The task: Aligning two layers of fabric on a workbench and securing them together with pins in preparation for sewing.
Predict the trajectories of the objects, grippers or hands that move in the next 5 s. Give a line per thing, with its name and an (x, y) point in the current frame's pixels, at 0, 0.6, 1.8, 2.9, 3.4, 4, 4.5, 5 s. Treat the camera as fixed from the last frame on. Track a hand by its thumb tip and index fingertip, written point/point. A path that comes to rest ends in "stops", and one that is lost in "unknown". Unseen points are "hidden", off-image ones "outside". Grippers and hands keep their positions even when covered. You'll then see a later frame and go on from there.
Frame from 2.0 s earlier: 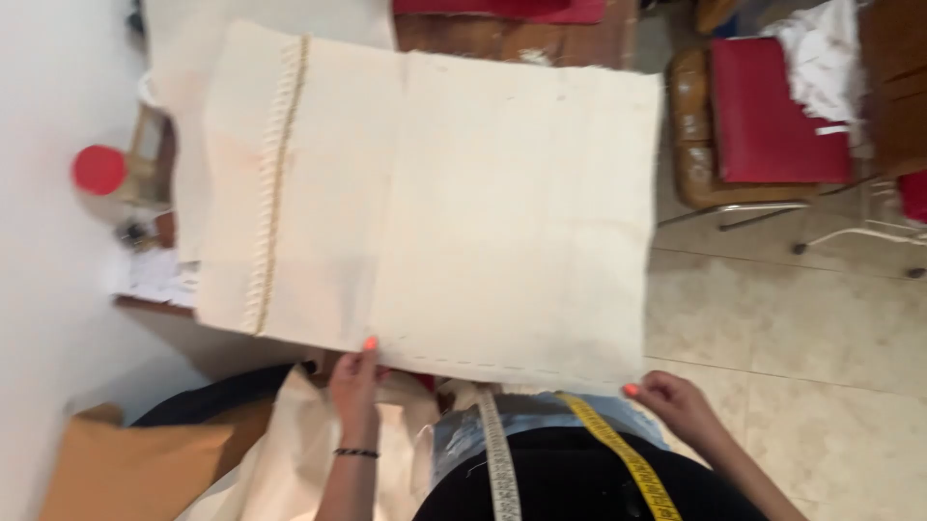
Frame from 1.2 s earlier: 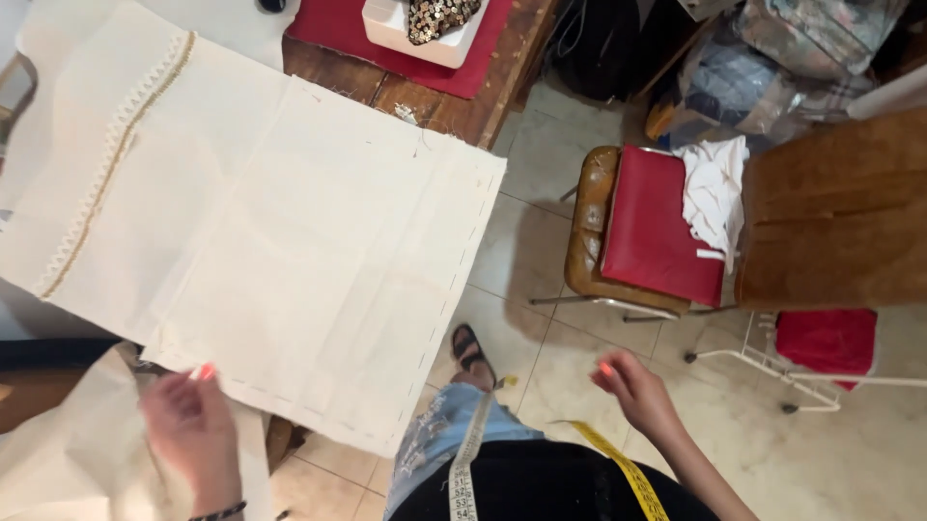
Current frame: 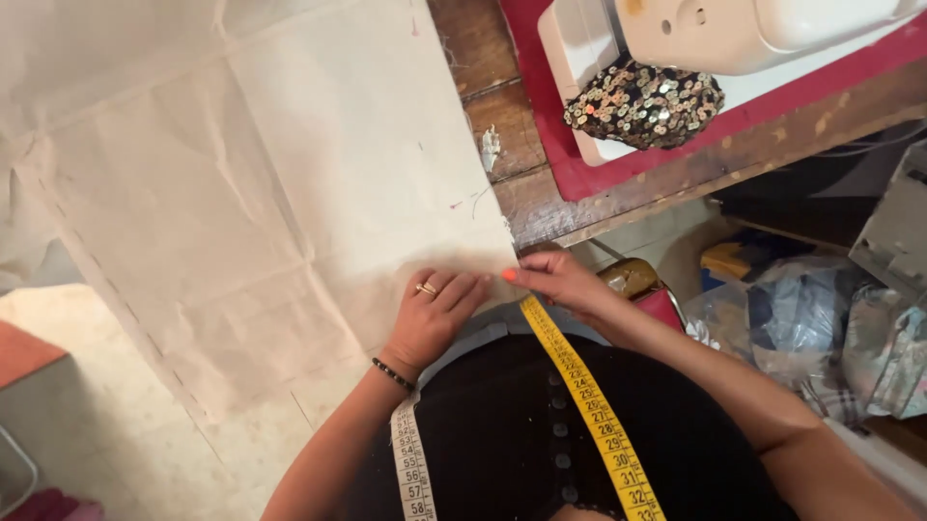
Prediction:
cream fabric panel with lace trim: (232, 145) (233, 186) (212, 139) (67, 229) (216, 168) (221, 185) (186, 237) (203, 241)
left hand: (489, 290)/(489, 283) (476, 292)/(477, 289) (321, 358)/(346, 365) (121, 431)/(67, 439) outside (3, 233)/(6, 223) (104, 358)/(99, 361) (112, 386)/(112, 371)
right hand: (501, 273)/(501, 274) (514, 267)/(511, 271) (458, 146)/(470, 140) outside (546, 235)/(564, 202) (556, 233)/(568, 257) (540, 236)/(555, 231) (555, 247)/(570, 236)

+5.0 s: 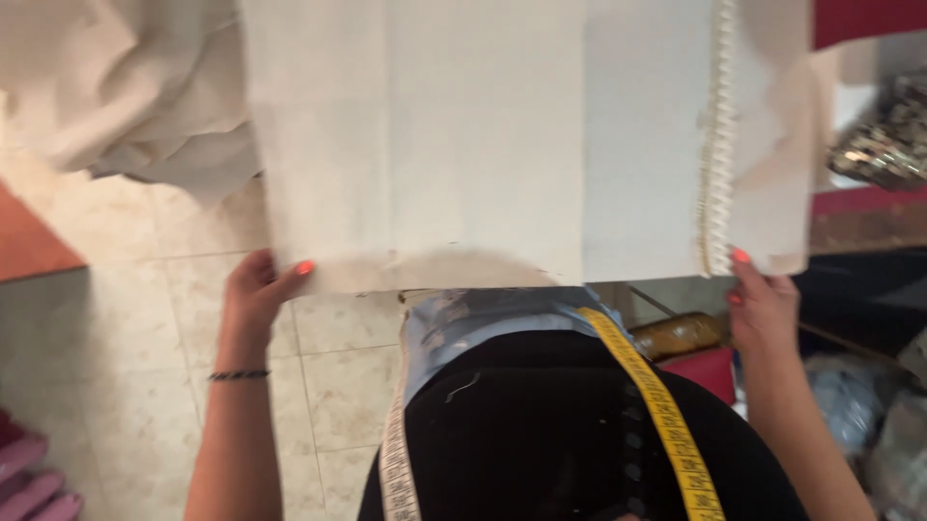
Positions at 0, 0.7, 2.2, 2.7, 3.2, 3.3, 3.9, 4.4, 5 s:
cream fabric panel with lace trim: (536, 137) (509, 113) (589, 80) (574, 11) (424, 62) stops
plain cream fabric piece: outside outside outside outside outside outside (571, 138) (575, 133) (611, 135)
left hand: (308, 266)/(299, 256) (260, 231)/(254, 223) outside outside unknown
right hand: (734, 255)/(747, 250) (731, 259)/(730, 254) outside outside outside outside (718, 179)/(707, 189) (716, 175)/(715, 181) (723, 168)/(725, 155)

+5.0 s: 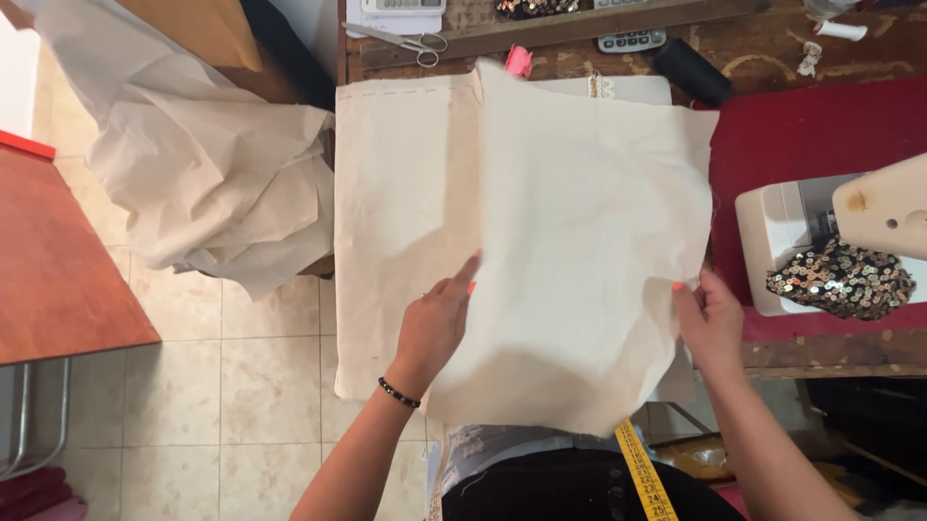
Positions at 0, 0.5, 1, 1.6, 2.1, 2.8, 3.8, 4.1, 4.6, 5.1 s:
plain cream fabric piece: (579, 253) (548, 241) (545, 247) (552, 250) (553, 240) (549, 229) (550, 270) (550, 275) (559, 275) (555, 268)
left hand: (461, 292)/(471, 255) (429, 298)/(417, 275) (460, 262)/(444, 223) (460, 270)/(441, 229) (458, 256)/(441, 218) (455, 234)/(435, 190) (438, 331)/(419, 304) (438, 346)/(418, 323) stops
right hand: (679, 287)/(682, 275) (671, 243)/(672, 231) (666, 224)/(676, 238) (665, 233)/(679, 237) (663, 212)/(677, 219) (668, 173)/(675, 178) (673, 320)/(689, 333) (674, 364)/(686, 380) (675, 369)/(686, 383) (672, 372)/(687, 387)

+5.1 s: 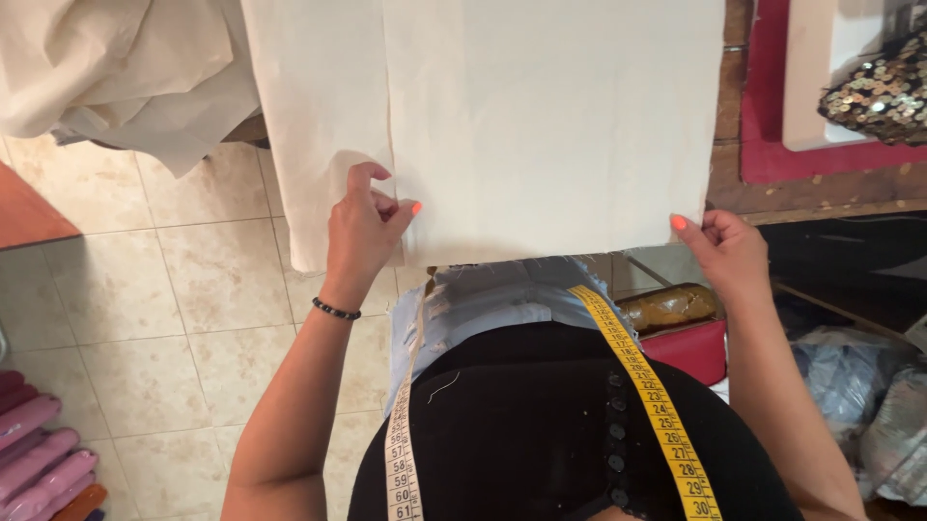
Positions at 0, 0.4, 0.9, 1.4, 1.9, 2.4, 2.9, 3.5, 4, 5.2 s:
plain cream fabric piece: (550, 104) (548, 98) (550, 55) (545, 44) (549, 55) (555, 12) (554, 5) outside outside (540, 42)
left hand: (410, 208)/(385, 182) (415, 212)/(384, 180) (414, 210)/(384, 178) (420, 214)/(388, 185) (391, 52)/(352, 42) outside outside outside outside outside
right hand: (677, 221)/(689, 236) (682, 225)/(691, 227) (678, 222)/(685, 235) (680, 218)/(691, 240) (706, 24)/(722, 6) outside outside outside outside outside

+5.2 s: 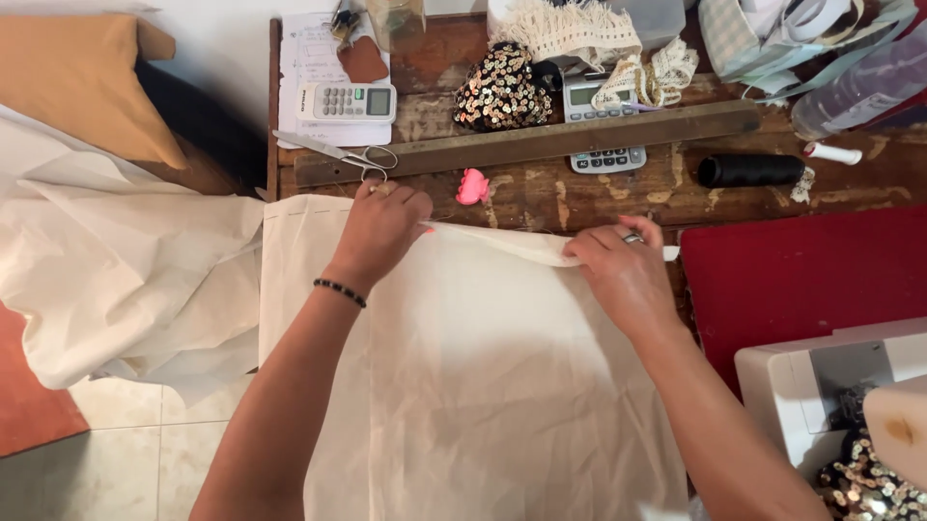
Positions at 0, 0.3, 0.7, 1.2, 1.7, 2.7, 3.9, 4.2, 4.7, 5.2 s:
small sewing pin: hidden hidden hidden hidden hidden hidden (387, 236) (350, 175) (484, 225) (445, 217)
left hand: (421, 227)/(416, 216) (418, 221)/(413, 230) (419, 219)/(415, 215) (483, 270)/(482, 219) (477, 271)/(467, 214) (409, 255)/(390, 233) (404, 259)/(400, 255) (391, 264)/(390, 255) (410, 233)/(406, 208) (414, 225)/(404, 191)
right hand: (582, 266)/(577, 253) (597, 281)/(584, 273) (617, 249)/(607, 228) (478, 290)/(489, 229) (564, 243)/(605, 191) (542, 236)/(554, 213) (390, 226)/(396, 223) (360, 177)/(367, 181) (490, 219)/(490, 211) (454, 222)/(448, 219)

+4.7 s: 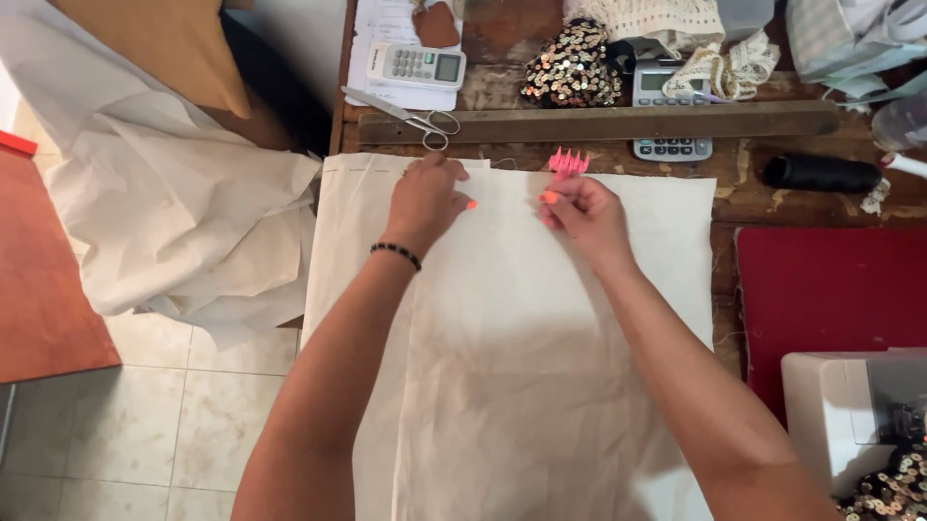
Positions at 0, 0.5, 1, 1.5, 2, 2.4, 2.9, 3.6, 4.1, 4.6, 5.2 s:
cream fabric panel with lace trim: (340, 260) (340, 260) (377, 336) (374, 338) (378, 340) (375, 340) (356, 302) stops
small sewing pin: (539, 203) (501, 190) (481, 192) (477, 189) (479, 192) (479, 194) hidden hidden hidden hidden hidden
left hand: (461, 205)/(461, 180) (466, 197)/(460, 162) (458, 194)/(455, 165) (463, 192)/(467, 172) (458, 188)/(459, 183) (461, 191)/(464, 178) (507, 243)/(508, 197) (573, 261)/(560, 207) (522, 364)/(511, 309) (506, 411)/(476, 351) outside
right hand: (546, 196)/(546, 188) (510, 196)/(504, 193) (492, 200)/(488, 195) (488, 197)/(484, 191) (495, 196)/(487, 193) (489, 198)/(503, 190) (529, 241)/(522, 223) (639, 226)/(685, 183) (507, 420)/(530, 355) (619, 404)/(674, 357) (632, 420)/(638, 400)

